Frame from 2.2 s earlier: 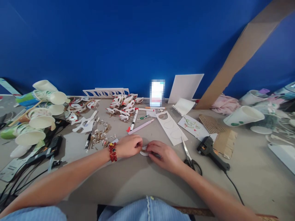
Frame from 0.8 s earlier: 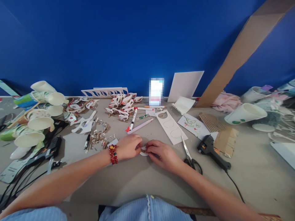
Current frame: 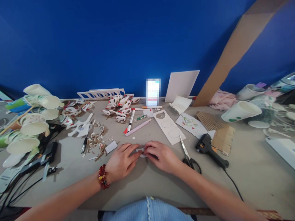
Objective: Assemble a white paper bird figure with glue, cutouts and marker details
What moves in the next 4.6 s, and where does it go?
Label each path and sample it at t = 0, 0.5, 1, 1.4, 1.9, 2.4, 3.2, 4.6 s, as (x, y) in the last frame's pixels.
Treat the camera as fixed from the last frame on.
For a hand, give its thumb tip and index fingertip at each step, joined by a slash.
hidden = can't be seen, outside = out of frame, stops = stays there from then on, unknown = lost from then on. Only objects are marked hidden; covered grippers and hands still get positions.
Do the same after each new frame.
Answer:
white paper bird figure: (142, 153) (142, 153) (145, 151) (141, 146) (137, 143) (139, 144) (141, 146) (145, 152)
left hand: (135, 159)/(142, 153) (135, 160)/(142, 155) (142, 156)/(148, 146) (139, 149)/(144, 142) (134, 145)/(140, 141) (137, 149)/(140, 141) (138, 152)/(141, 141) (143, 159)/(148, 149)
right hand: (148, 154)/(144, 156) (149, 154)/(145, 156) (154, 143)/(152, 145) (155, 142)/(153, 144) (152, 145)/(151, 148) (151, 147)/(149, 148) (150, 149)/(149, 148) (150, 134)/(148, 135)

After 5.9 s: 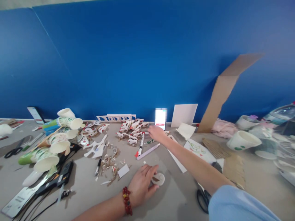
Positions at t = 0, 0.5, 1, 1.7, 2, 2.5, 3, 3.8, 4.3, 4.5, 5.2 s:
white paper bird figure: (159, 179) (159, 180) (159, 179) (159, 179) (158, 176) (159, 178) (159, 178) (158, 176) (157, 172) stops
white marker with black tip: (142, 144) (142, 144) (142, 144) (141, 148) (151, 137) (167, 165) (219, 144) (179, 173) (180, 179) stops
white marker cap: (140, 152) (140, 152) (140, 152) (139, 151) (142, 156) (150, 170) hidden hidden hidden hidden hidden
left hand: (155, 187)/(159, 169) (155, 188)/(160, 168) (155, 187)/(159, 167) (155, 187)/(160, 168) (155, 182)/(158, 165) (153, 169)/(154, 171) (145, 166)/(144, 176) (160, 184)/(160, 172) (157, 179)/(157, 173) stops

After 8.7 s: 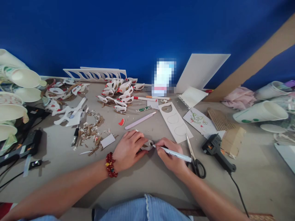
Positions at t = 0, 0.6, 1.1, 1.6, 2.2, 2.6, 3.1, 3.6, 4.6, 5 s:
white marker with black tip: (173, 153) (172, 153) (173, 153) (173, 153) (176, 150) (170, 153) (172, 151) (178, 153) (170, 159) (169, 159)
right hand: (159, 146)/(156, 149) (159, 146)/(156, 150) (159, 146)/(157, 149) (159, 147)/(157, 150) (163, 140)/(160, 136) (159, 145)/(155, 137) (159, 143)/(157, 136) (166, 142)/(160, 136) (154, 152)/(155, 153) (154, 152)/(154, 153)

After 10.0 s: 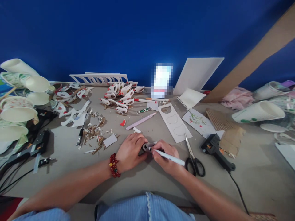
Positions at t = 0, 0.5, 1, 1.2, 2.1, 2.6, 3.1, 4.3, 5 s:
white paper bird figure: (147, 147) (148, 147) (147, 147) (148, 147) (149, 145) (150, 146) (150, 147) (151, 145) (151, 139)
white marker with black tip: (168, 157) (168, 157) (167, 156) (168, 156) (181, 150) (177, 151) stops
left hand: (147, 151)/(148, 145) (147, 151)/(147, 145) (147, 151)/(147, 145) (147, 151)/(147, 145) (144, 150)/(147, 140) (146, 151)/(149, 141) (147, 152)/(148, 143) (147, 148)/(150, 142) (148, 143)/(150, 136)
right hand: (154, 151)/(154, 152) (154, 151)/(154, 153) (154, 150)/(154, 152) (155, 151)/(155, 152) (167, 142)/(164, 134) (162, 145)/(160, 137) (162, 144)/(159, 137) (163, 144)/(161, 136) (168, 141)/(166, 137)

